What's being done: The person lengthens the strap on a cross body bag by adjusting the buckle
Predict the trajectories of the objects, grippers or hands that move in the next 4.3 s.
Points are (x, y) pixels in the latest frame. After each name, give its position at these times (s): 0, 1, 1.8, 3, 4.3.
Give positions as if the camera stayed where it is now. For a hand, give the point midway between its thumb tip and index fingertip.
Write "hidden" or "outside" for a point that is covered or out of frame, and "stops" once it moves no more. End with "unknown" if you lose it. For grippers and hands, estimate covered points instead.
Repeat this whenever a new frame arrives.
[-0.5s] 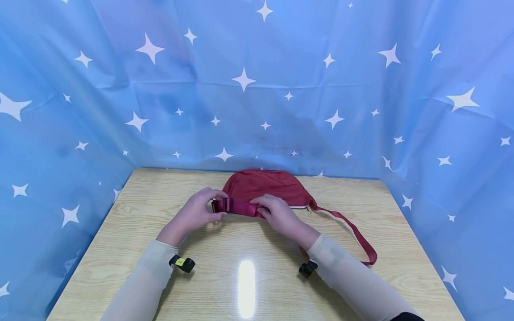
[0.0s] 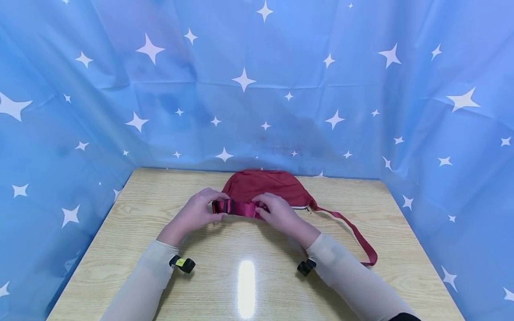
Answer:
left hand: (232, 208) (231, 210) (233, 209) (213, 208) (209, 212)
right hand: (259, 206) (238, 208) (238, 208) (261, 212) (256, 223)

